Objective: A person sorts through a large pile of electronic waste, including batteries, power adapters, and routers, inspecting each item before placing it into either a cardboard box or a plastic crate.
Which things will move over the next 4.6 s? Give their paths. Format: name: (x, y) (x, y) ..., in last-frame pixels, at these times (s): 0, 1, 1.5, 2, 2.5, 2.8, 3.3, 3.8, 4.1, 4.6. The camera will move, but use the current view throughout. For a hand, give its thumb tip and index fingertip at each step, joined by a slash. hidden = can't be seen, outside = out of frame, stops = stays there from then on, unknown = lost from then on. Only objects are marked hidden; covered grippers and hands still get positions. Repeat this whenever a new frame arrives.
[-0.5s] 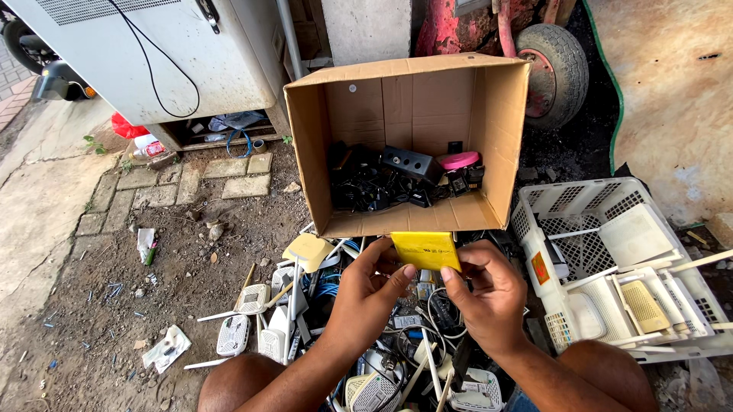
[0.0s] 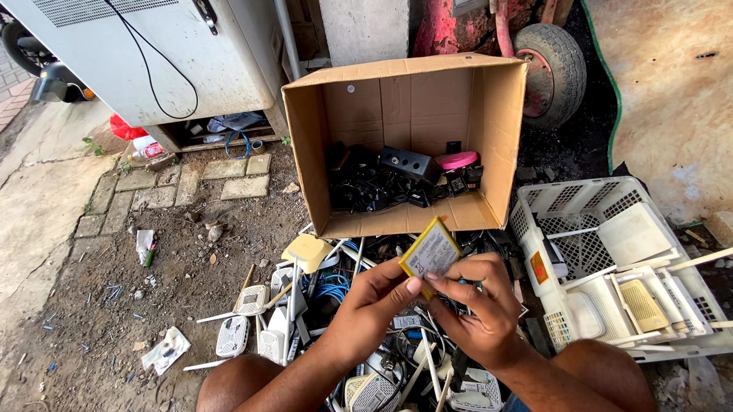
left hand: (420, 283)/(438, 262) (405, 266)/(407, 258) (397, 263)/(387, 257) (409, 269)/(392, 266) (409, 269)/(392, 266) (408, 269)/(393, 266) (409, 270)/(394, 267) (406, 269)/(395, 266) stops
right hand: (423, 288)/(431, 275) (441, 274)/(453, 260) (441, 272)/(454, 240) (446, 273)/(458, 245) (445, 273)/(453, 244) (445, 272)/(455, 244) (444, 272)/(453, 243) (443, 274)/(453, 245) (443, 274)/(451, 243) (438, 273)/(455, 229)

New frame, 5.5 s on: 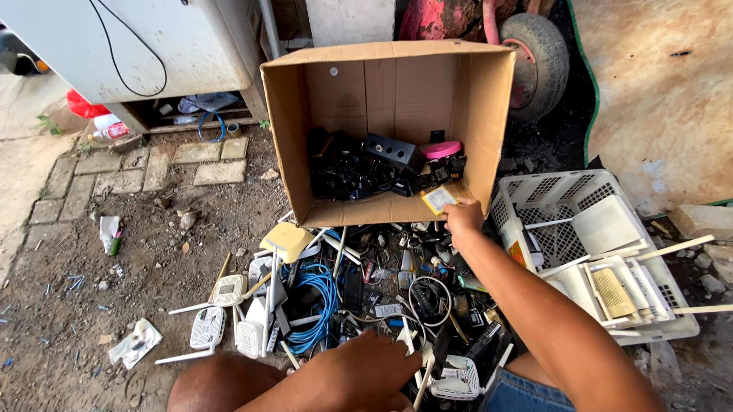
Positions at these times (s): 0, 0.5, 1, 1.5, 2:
flat yellow battery with silver label: (439, 200) (447, 159) hidden hidden hidden
left hand: (406, 409)/(411, 366) (400, 352)/(396, 339) (399, 347)/(403, 330) (389, 356)/(386, 309) (366, 321)/(361, 291)
right hand: (445, 209)/(455, 200) (442, 168)/(463, 162) (445, 176)/(458, 165) (434, 202)/(428, 188) (389, 277)/(384, 269)

